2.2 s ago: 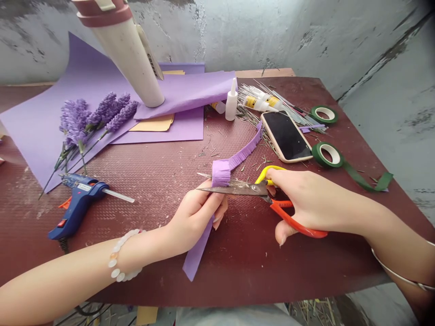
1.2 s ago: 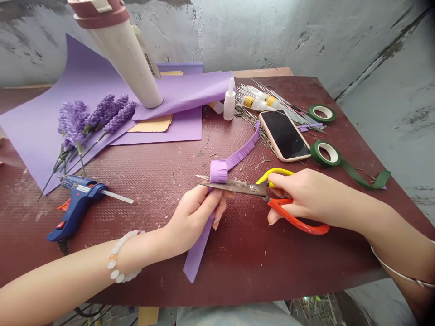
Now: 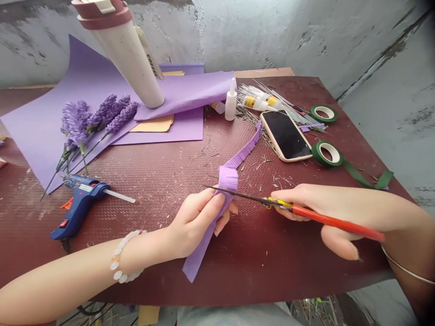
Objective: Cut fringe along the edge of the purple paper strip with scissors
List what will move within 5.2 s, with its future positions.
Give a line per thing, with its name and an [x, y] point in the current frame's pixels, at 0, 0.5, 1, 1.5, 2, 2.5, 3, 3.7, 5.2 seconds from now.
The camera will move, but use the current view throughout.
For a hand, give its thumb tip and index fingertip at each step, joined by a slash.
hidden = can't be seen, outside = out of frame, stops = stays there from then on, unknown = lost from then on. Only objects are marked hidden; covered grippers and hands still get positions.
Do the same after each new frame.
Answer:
scissors with red and yellow handles: [280, 204] [263, 187] [262, 186] [262, 188] [266, 194] [280, 205] [280, 202] [280, 203] hidden
fringed purple paper strip: [228, 181] [216, 169] [215, 169] [215, 167] [216, 171] [220, 178] [221, 176] [221, 175] [228, 173]
left hand: [229, 188]/[233, 214] [225, 175]/[216, 198] [228, 176]/[215, 202] [224, 176]/[217, 197] [224, 179]/[226, 196] [221, 183]/[231, 207] [223, 177]/[233, 204] [221, 178]/[231, 205] [237, 190]/[234, 206]
right hand: [289, 222]/[301, 214] [261, 231]/[280, 196] [253, 207]/[281, 193] [258, 199]/[280, 201] [261, 205]/[281, 206] [280, 235]/[304, 221] [281, 230]/[300, 214] [277, 225]/[301, 214] unknown

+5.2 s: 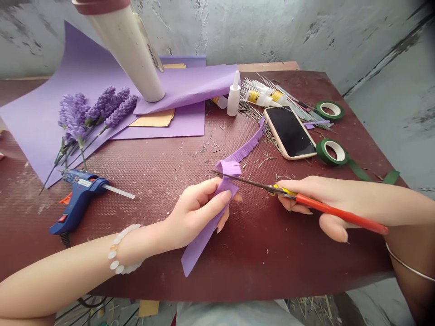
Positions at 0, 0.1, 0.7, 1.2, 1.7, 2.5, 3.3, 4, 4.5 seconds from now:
scissors with red and yellow handles: hidden hidden hidden [276, 188] [267, 188] [272, 191] [274, 192] [278, 193] [280, 196]
fringed purple paper strip: [230, 170] [229, 169] [220, 164] [221, 164] [226, 173] [228, 175] stops
left hand: [240, 187]/[236, 204] [240, 190]/[238, 205] [232, 175]/[228, 186] [233, 176]/[225, 193] [237, 185]/[230, 198] [243, 190]/[240, 197] [239, 190]/[239, 205] [242, 185]/[238, 212] [240, 185]/[236, 208]

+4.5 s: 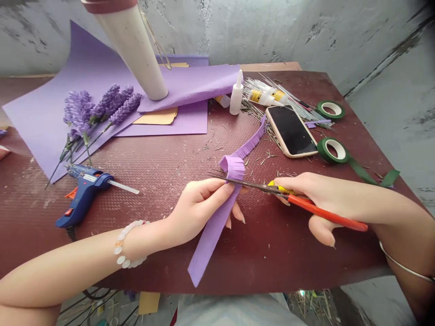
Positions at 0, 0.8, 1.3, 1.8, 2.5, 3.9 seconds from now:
scissors with red and yellow handles: [281, 193] [281, 192] [281, 192] [281, 195] [280, 194] [263, 183]
fringed purple paper strip: [235, 170] [234, 168] [234, 168] [238, 170] [238, 169] [225, 160]
left hand: [244, 180]/[239, 203] [244, 179]/[237, 200] [246, 180]/[239, 201] [249, 182]/[246, 204] [251, 187]/[242, 199] [237, 171]/[225, 187]
right hand: [301, 239]/[298, 204] [293, 223]/[306, 208] [288, 220]/[305, 210] [298, 232]/[299, 212] [288, 230]/[298, 215] [254, 216]/[281, 194]

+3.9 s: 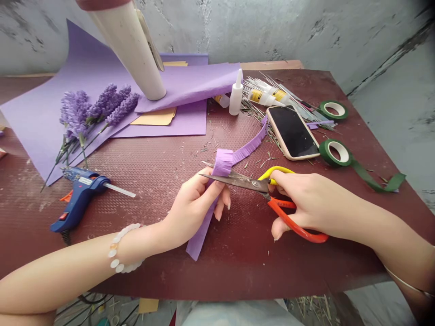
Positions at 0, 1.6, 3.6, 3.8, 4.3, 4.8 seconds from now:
scissors with red and yellow handles: [263, 187] [277, 198] [280, 203] stops
fringed purple paper strip: [223, 164] [227, 169] [236, 173] [234, 170] [234, 170] [225, 168]
left hand: [235, 175]/[223, 192] [236, 179]/[232, 197] [237, 181]/[239, 210] [237, 179]/[237, 207] [237, 179]/[234, 205] [227, 177]/[227, 203]
right hand: [253, 222]/[281, 199] [275, 220]/[292, 219] [286, 234]/[298, 225] [280, 227]/[296, 225] [278, 230]/[296, 227] [289, 240]/[295, 222]

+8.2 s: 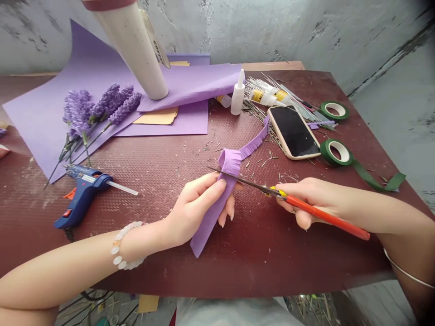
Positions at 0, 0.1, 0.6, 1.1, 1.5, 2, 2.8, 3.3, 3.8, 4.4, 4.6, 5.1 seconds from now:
scissors with red and yellow handles: [279, 195] [279, 194] [278, 194] [281, 197] [281, 197] [282, 198] [270, 181] [268, 186] [268, 189] [273, 191] [279, 194] [282, 195]
fringed purple paper strip: [231, 164] [231, 164] [233, 166] [235, 168] [235, 167] [236, 167] [223, 158] [228, 162] [229, 163] [229, 162] stops
left hand: [234, 177]/[237, 192] [234, 177]/[239, 191] [242, 180]/[238, 204] [242, 178]/[239, 205] [244, 178]/[239, 203] [242, 179]/[239, 203] [236, 169]/[227, 188] [242, 176]/[229, 193] [238, 179]/[231, 193] [239, 181]/[228, 197] [238, 176]/[231, 199] [237, 172]/[240, 192]
right hand: [280, 219]/[295, 221] [279, 218]/[295, 220] [289, 257]/[296, 211] [284, 221]/[301, 223] [283, 216]/[300, 225] [283, 223]/[301, 226] [266, 228]/[283, 195] [266, 234]/[285, 199] [266, 209]/[285, 204] [269, 210]/[285, 208] [277, 223]/[299, 214] [283, 221]/[305, 212]

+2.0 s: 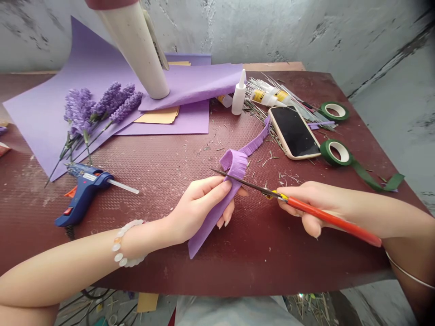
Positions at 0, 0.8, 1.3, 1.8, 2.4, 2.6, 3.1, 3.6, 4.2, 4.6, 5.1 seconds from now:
scissors with red and yellow handles: [282, 197] [271, 181] [268, 186] [268, 188] [273, 191] [280, 194] [282, 194] [282, 196] [282, 198] [282, 196] [274, 187]
fringed purple paper strip: [237, 166] [224, 157] [229, 161] [230, 162] [230, 161] [233, 162] [234, 161] [237, 164] [237, 164] [236, 163] [226, 159]
left hand: [243, 178]/[240, 202] [237, 168]/[228, 187] [243, 175]/[230, 192] [239, 178]/[232, 192] [240, 180]/[229, 196] [239, 175]/[232, 198] [238, 171]/[241, 191] [246, 175]/[242, 200] [243, 173]/[239, 200] [245, 180]/[238, 200] [237, 170]/[229, 188]
right hand: [283, 222]/[301, 226] [266, 227]/[283, 195] [266, 234]/[285, 198] [267, 208]/[285, 204] [269, 209]/[285, 207] [277, 222]/[299, 213] [283, 220]/[305, 212] unknown

